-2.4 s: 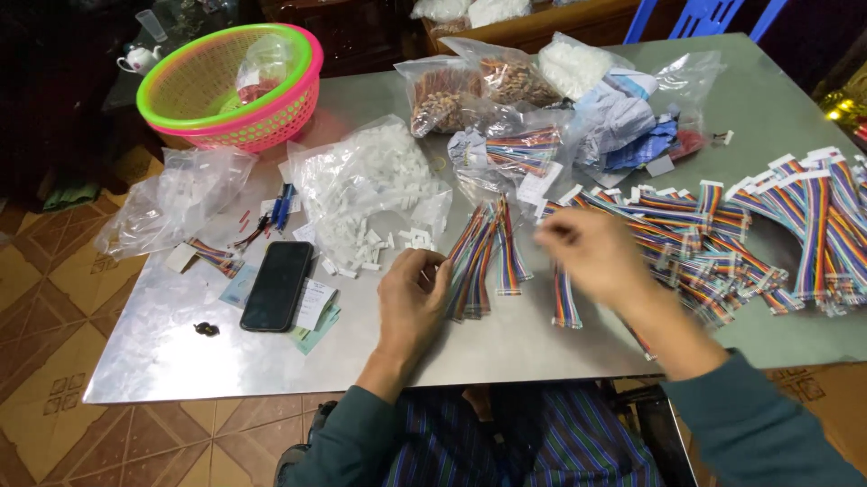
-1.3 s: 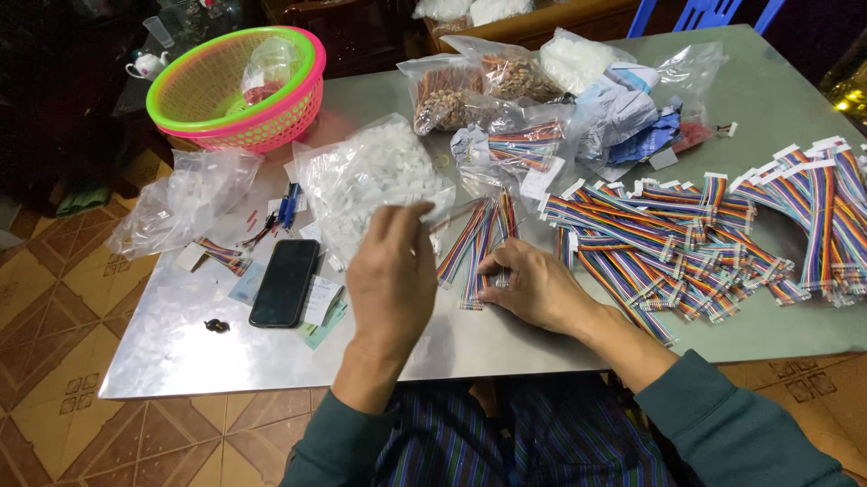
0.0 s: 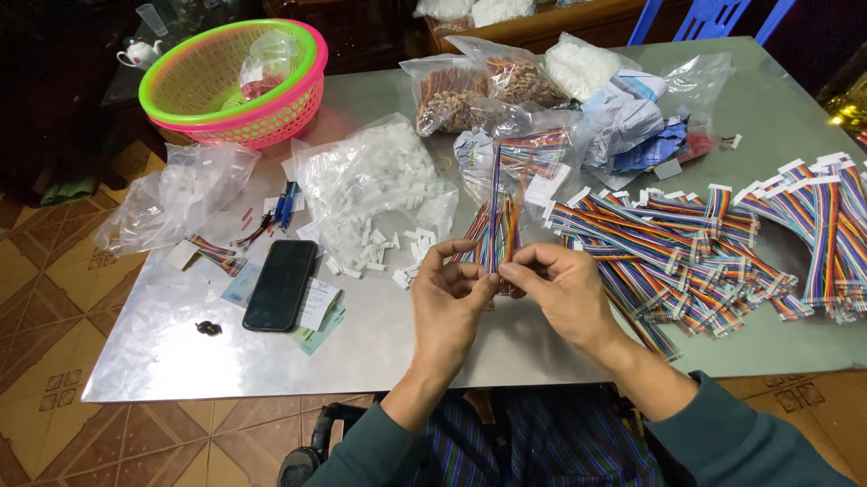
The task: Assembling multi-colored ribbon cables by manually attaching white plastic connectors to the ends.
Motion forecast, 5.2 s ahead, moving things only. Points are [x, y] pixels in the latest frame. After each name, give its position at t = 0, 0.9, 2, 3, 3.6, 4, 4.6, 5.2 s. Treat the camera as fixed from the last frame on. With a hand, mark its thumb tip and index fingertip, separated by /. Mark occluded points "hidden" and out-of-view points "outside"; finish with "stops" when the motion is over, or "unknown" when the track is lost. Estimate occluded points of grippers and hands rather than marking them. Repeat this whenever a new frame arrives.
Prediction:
rainbow ribbon cable: [500, 230] [529, 260] [544, 318] [533, 322] [560, 309] [562, 311] [537, 282] [538, 285]
left hand: [497, 277]/[475, 244] [524, 309]/[506, 258] [502, 268]/[497, 257] [491, 267]/[492, 272] [419, 280]/[416, 271] [424, 264]/[419, 260] [482, 254]/[487, 246] [486, 258]/[491, 250]
right hand: [498, 269]/[502, 273] [509, 259]/[518, 260] [502, 264]/[516, 273] [491, 281]/[496, 287] [507, 271]/[511, 267] [502, 274]/[504, 273] [503, 274]/[505, 273] [507, 278]/[515, 288]

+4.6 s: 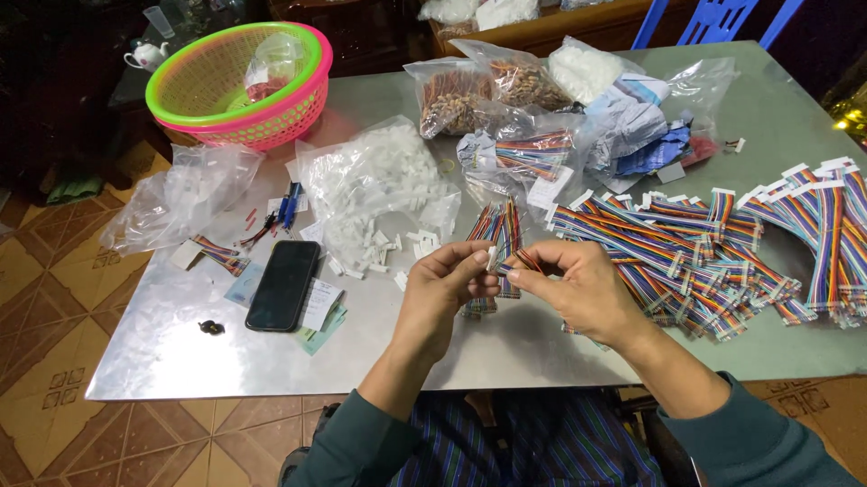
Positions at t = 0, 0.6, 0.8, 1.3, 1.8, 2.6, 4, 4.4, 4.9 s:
rainbow ribbon cable: [539, 284] [541, 288] [547, 291] [564, 316] [543, 295] [540, 292] [517, 284] stops
left hand: [484, 256]/[490, 248] [489, 260]/[493, 252] [494, 262]/[496, 254] [494, 278]/[500, 257] [492, 276]/[497, 257] [493, 276]/[497, 257] [493, 265]/[499, 276] stops
right hand: [506, 276]/[507, 275] [510, 280]/[517, 290] [511, 277]/[517, 290] [511, 283]/[513, 292] [514, 273]/[510, 288] [508, 276]/[504, 284] [499, 275]/[491, 289] stops

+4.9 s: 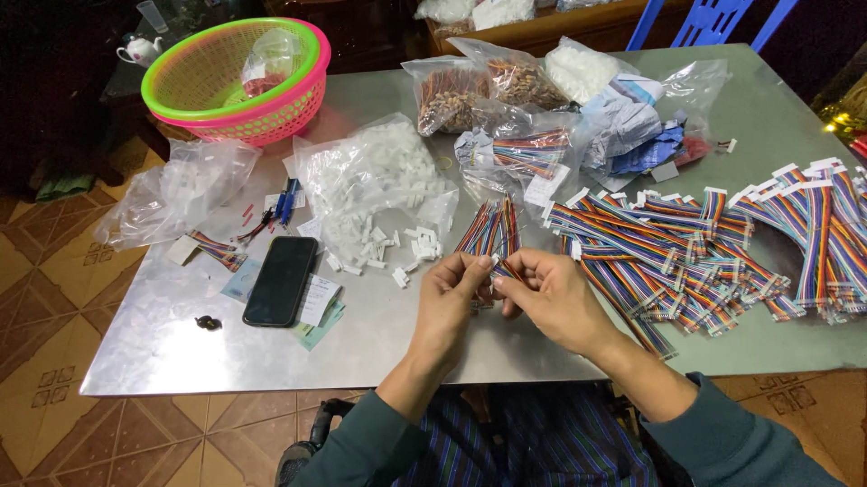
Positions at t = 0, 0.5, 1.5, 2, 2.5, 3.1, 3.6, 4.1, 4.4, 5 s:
rainbow ribbon cable: [515, 277] [509, 280] [504, 245] [517, 256] [543, 284] [536, 343] [553, 328] [551, 338] [551, 336] [564, 335]
small white plastic connector: [494, 260] [490, 260] [502, 213] [509, 189] [535, 219] [511, 246] [491, 269] [487, 265] [490, 266] [498, 263]
left hand: [489, 258]/[493, 273] [483, 257]/[490, 274] [534, 300]/[524, 307] [541, 320]/[526, 326] [563, 353]/[526, 357] [509, 273]/[503, 278] [490, 274]/[489, 269] [484, 260]/[485, 258] [484, 259]/[487, 257] [501, 271]/[499, 254]
right hand: [496, 282]/[494, 285] [498, 280]/[491, 284] [511, 279]/[511, 277] [521, 256]/[524, 254] [544, 239]/[549, 237] [501, 289]/[502, 287] [510, 268]/[510, 269] [508, 274]/[507, 274] [509, 277]/[507, 278] [516, 269]/[516, 274]

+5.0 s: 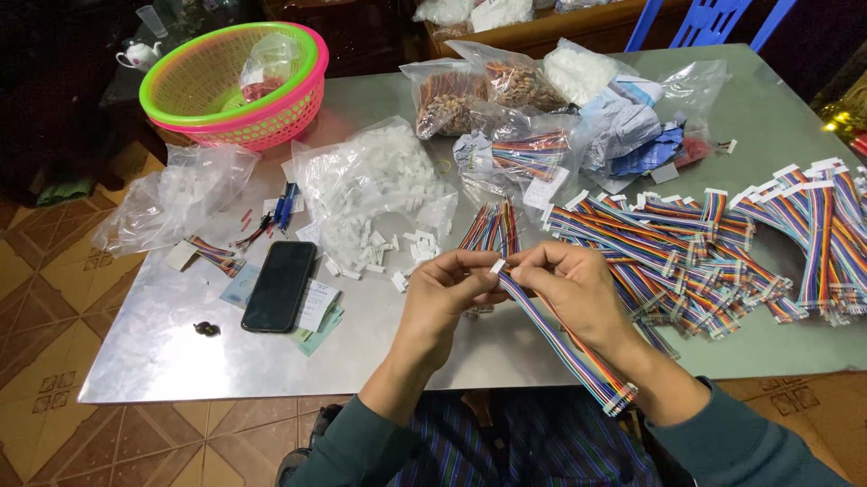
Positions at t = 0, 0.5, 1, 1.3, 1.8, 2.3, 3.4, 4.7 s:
rainbow ribbon cable: [565, 338] [552, 332] [531, 302] [532, 300] [546, 316] [549, 323] [631, 222] [631, 222]
rainbow ribbon cable: [470, 233] [470, 233] [470, 233] [470, 233] [470, 233] [470, 233] [460, 260] [498, 257]
small white plastic connector: [499, 266] [495, 265] [499, 269] [502, 269] [491, 276] hidden [589, 183] [589, 183]
left hand: [501, 275]/[499, 258] [493, 275]/[494, 256] [496, 278]/[495, 260] [501, 279]/[501, 260] [487, 263]/[489, 283] [497, 270]/[491, 283] [404, 272]/[419, 264] [513, 294]/[502, 277]
right hand: [516, 272]/[517, 277] [511, 273]/[503, 278] [513, 269]/[502, 279] [514, 272]/[502, 281] [500, 277]/[499, 291] [493, 286]/[497, 296] [467, 271]/[460, 263] [506, 280]/[507, 286]

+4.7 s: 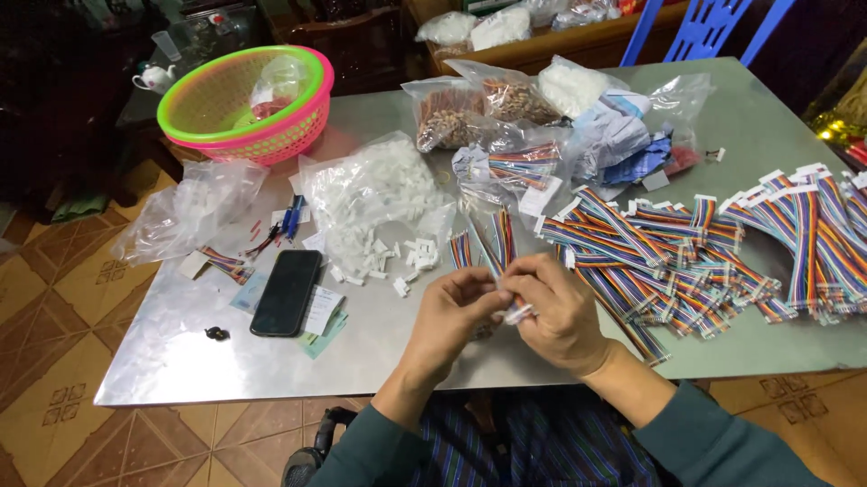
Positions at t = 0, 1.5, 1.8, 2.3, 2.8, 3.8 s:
rainbow ribbon cable: [490, 257] [506, 247] [513, 247] [522, 253] [534, 279] [527, 340]
left hand: [511, 297]/[501, 281] [503, 294]/[498, 300] [506, 303]/[500, 310] [512, 315]/[505, 318] [527, 342]/[519, 345] [503, 281]/[494, 285]
right hand: [504, 284]/[505, 290] [505, 283]/[507, 289] [489, 293]/[493, 286] [493, 295]/[501, 293] [509, 269]/[523, 271] [490, 301]/[497, 304]

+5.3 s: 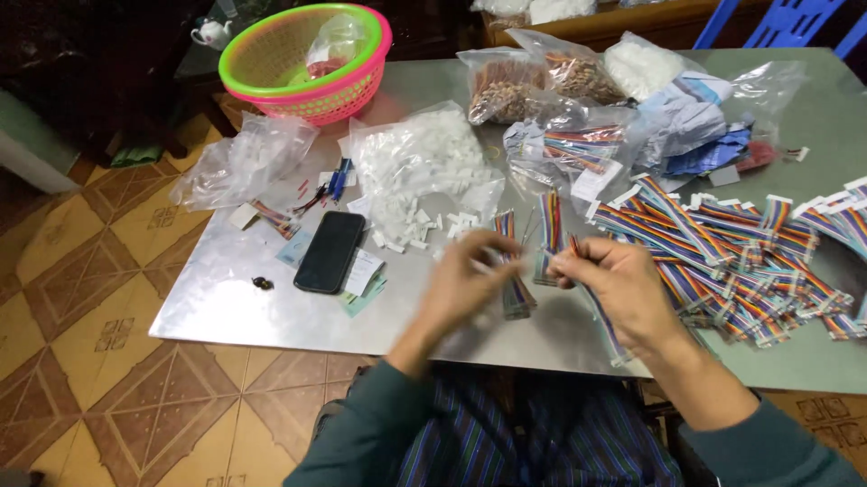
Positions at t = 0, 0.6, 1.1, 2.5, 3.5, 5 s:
rainbow ribbon cable: [596, 306] [599, 304] [602, 304] [592, 276] [588, 273] [594, 294]
left hand: [527, 264]/[516, 246] [468, 258]/[456, 242] [448, 242]/[452, 233] [531, 253]/[533, 247] [529, 245]/[538, 236] [511, 263]/[523, 245]

